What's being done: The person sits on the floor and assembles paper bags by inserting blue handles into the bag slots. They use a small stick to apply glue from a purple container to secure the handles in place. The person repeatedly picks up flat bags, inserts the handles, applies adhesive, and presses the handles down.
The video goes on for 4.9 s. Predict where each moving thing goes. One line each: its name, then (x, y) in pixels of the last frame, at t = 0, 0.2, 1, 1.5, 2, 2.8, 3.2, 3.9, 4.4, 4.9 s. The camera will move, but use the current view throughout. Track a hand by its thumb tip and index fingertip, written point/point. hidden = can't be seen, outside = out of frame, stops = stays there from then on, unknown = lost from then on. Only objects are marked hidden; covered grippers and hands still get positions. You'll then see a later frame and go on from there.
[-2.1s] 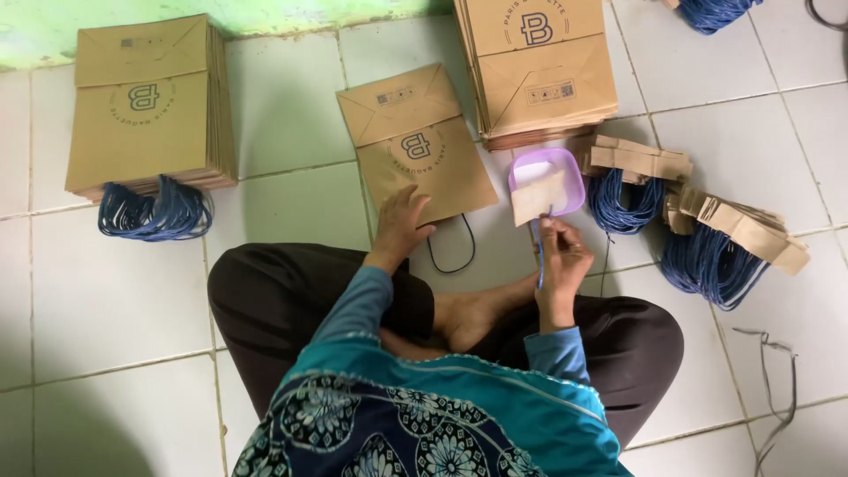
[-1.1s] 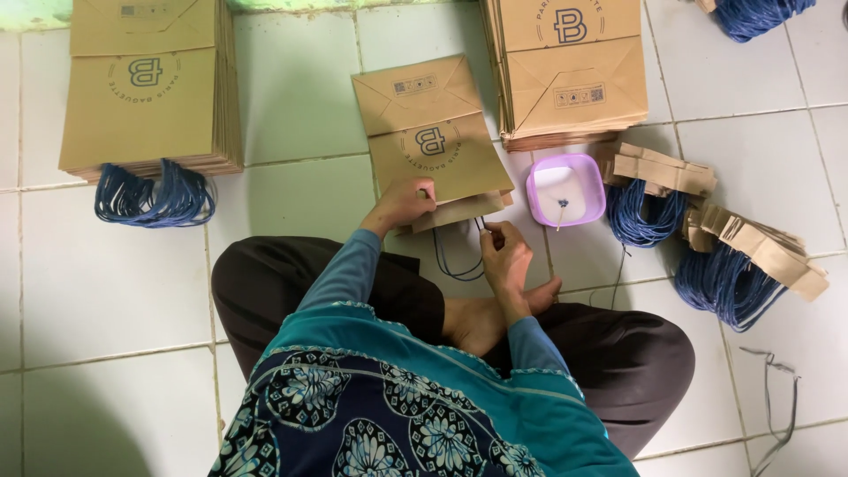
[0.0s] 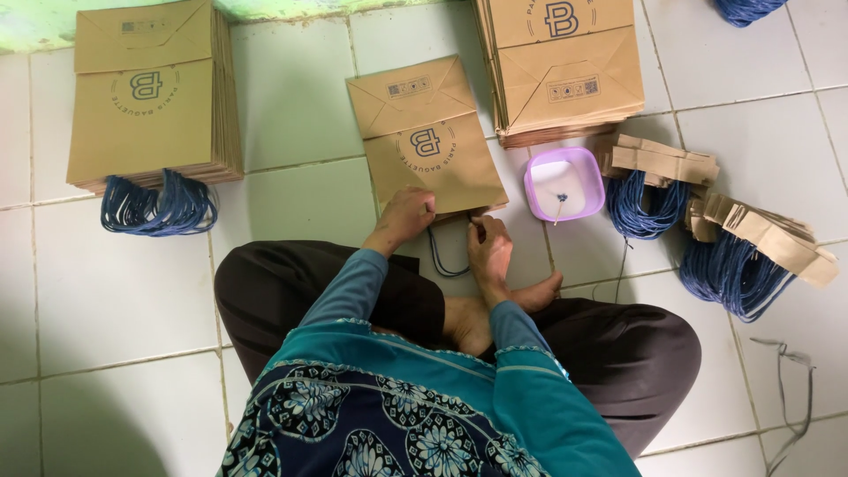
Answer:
blue cord handle with paper strip: (453, 221) (454, 222) (452, 220) (446, 199) (433, 195) (433, 196) (433, 194) (434, 193) (433, 191) (440, 222)
left hand: (435, 215)/(434, 211) (433, 216)/(433, 211) (418, 223)/(432, 206) (416, 207)/(427, 202) (400, 203)/(405, 202) (399, 200)/(403, 203) (399, 198)/(401, 203) (408, 200)/(409, 198) (407, 199)/(407, 198) (410, 211)/(420, 191)
right hand: (473, 224)/(474, 220) (473, 224)/(474, 219) (470, 224)/(472, 220) (477, 198)/(473, 187) (469, 191)/(467, 189) (468, 194)/(469, 192) (467, 194)/(468, 189) (463, 192)/(463, 190) (463, 191)/(462, 190) (467, 209)/(450, 199)

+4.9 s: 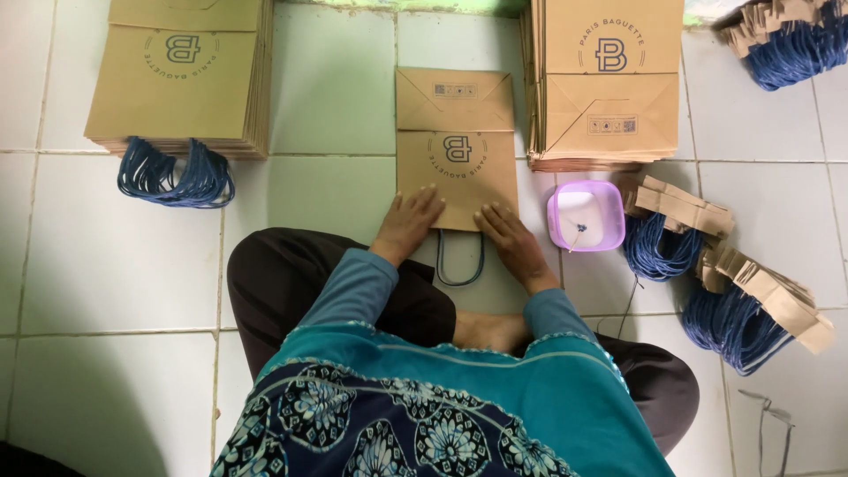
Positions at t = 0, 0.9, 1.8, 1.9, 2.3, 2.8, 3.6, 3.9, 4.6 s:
left hand: (430, 220)/(443, 202) (462, 220)/(467, 190) (463, 194)/(467, 166) (461, 192)/(466, 164) (460, 198)/(458, 166) (456, 186)/(452, 159) (461, 194)/(455, 164) (461, 203)/(455, 175) (459, 226)/(453, 196)
right hand: (489, 227)/(474, 215) (458, 234)/(469, 202) (463, 206)/(471, 179) (465, 206)/(474, 180) (465, 208)/(476, 182) (469, 180)/(483, 153) (466, 197)/(478, 172) (466, 200)/(477, 173) (460, 215)/(473, 187)

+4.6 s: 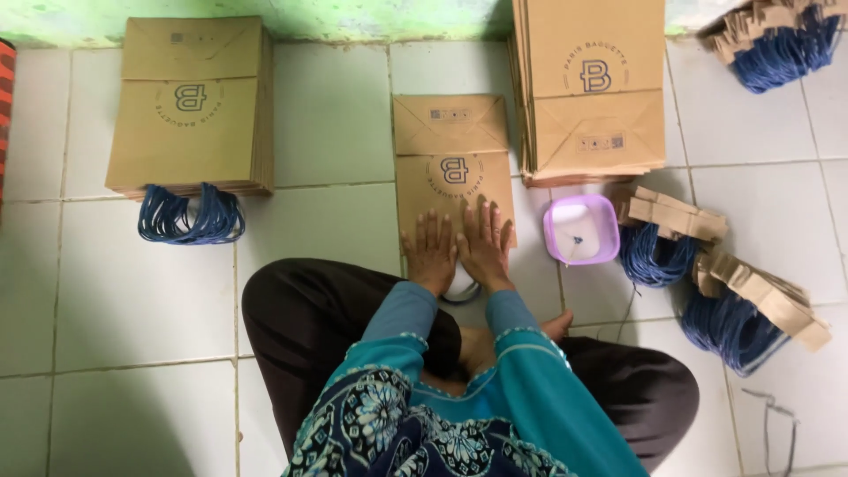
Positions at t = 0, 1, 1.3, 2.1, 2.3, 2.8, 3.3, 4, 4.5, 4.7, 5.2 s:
brown paper bag: (453, 171) (450, 183) (356, 147) (189, 106) (187, 99) (190, 107) stops
brown paper bag: (595, 78) (595, 78) (595, 78) (595, 78) (595, 78) (595, 78) (595, 78) (595, 78) (624, 75) (593, 68) (448, 236)
left hand: (456, 246)/(449, 217) (410, 249)/(399, 226) (303, 225)/(291, 205) (104, 167)/(100, 163) (112, 155)/(105, 148) (100, 151)/(71, 133) (411, 149)/(400, 128) (549, 135)/(517, 110) (557, 139)/(531, 119) (515, 144)/(485, 105) (376, 229)/(378, 223)
right hand: (456, 235)/(467, 207) (506, 252)/(512, 238) (420, 234)/(429, 213) (220, 171)/(251, 138) (212, 160)/(242, 126) (243, 168)/(272, 138) (531, 189)/(560, 168) (632, 166)/(664, 153) (586, 164)/(626, 140) (561, 196)/(562, 182) (535, 273)/(537, 265)

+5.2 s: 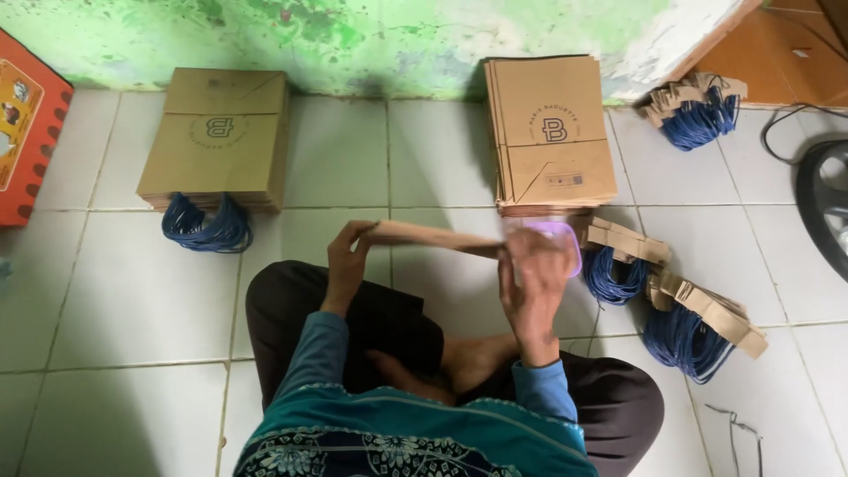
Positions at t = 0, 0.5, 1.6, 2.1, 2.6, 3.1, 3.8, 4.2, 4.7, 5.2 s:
blue cord handle with paper strip: hidden hidden (636, 240) (636, 240) (647, 236) (633, 232) (489, 325) (482, 289) (477, 283) (473, 276)
blue cord handle with paper strip: hidden hidden hidden hidden hidden (616, 240) (483, 328) (475, 306) stops
left hand: (374, 231)/(376, 226) (396, 255)/(379, 241) (571, 243)/(591, 222) (583, 247)/(599, 227) (600, 243)/(611, 226) (580, 244)/(594, 218) (458, 311)/(463, 306) (449, 292)/(454, 294) (442, 282)/(452, 288) (458, 286)/(459, 281)
right hand: (505, 253)/(505, 242) (463, 297)/(474, 270) (628, 310)/(638, 312) (613, 292)/(621, 298) (622, 293)/(632, 296) (635, 283)/(643, 277) (510, 322)/(507, 352) (521, 300)/(519, 288) (506, 289)/(517, 276) (501, 291)/(508, 289)

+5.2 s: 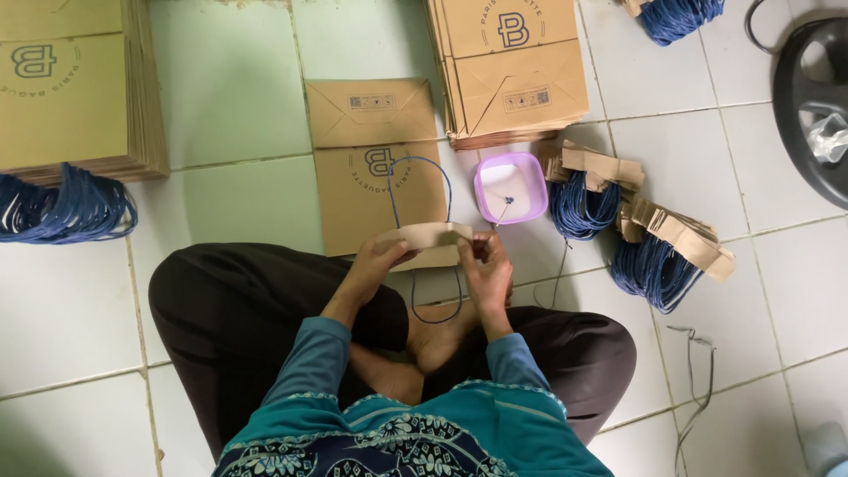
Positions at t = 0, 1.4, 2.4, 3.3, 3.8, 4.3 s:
small glue stick: (502, 212) (511, 210) (500, 210) (465, 238) (430, 247) (454, 241)
right hand: (462, 242)/(469, 240) (522, 226)/(525, 219) (517, 224)/(517, 221) (485, 256)/(486, 255) (452, 263)/(454, 264) (472, 259)/(474, 258)

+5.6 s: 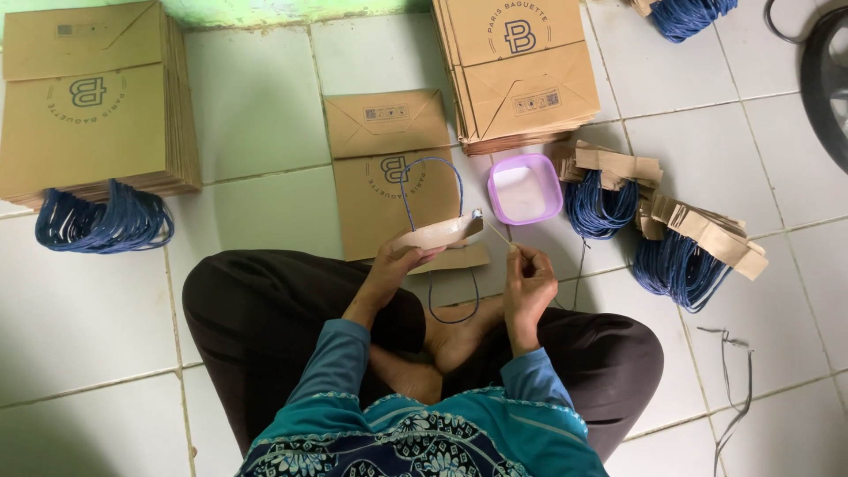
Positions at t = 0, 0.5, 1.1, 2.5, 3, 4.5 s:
small glue stick: (496, 231) (452, 247) (497, 230) (476, 243) (489, 238) (492, 235)
right hand: (516, 250)/(515, 251) (469, 261)/(472, 261) (516, 251)/(517, 249) (493, 263)/(492, 254) (508, 258)/(509, 253) (508, 256)/(507, 249)

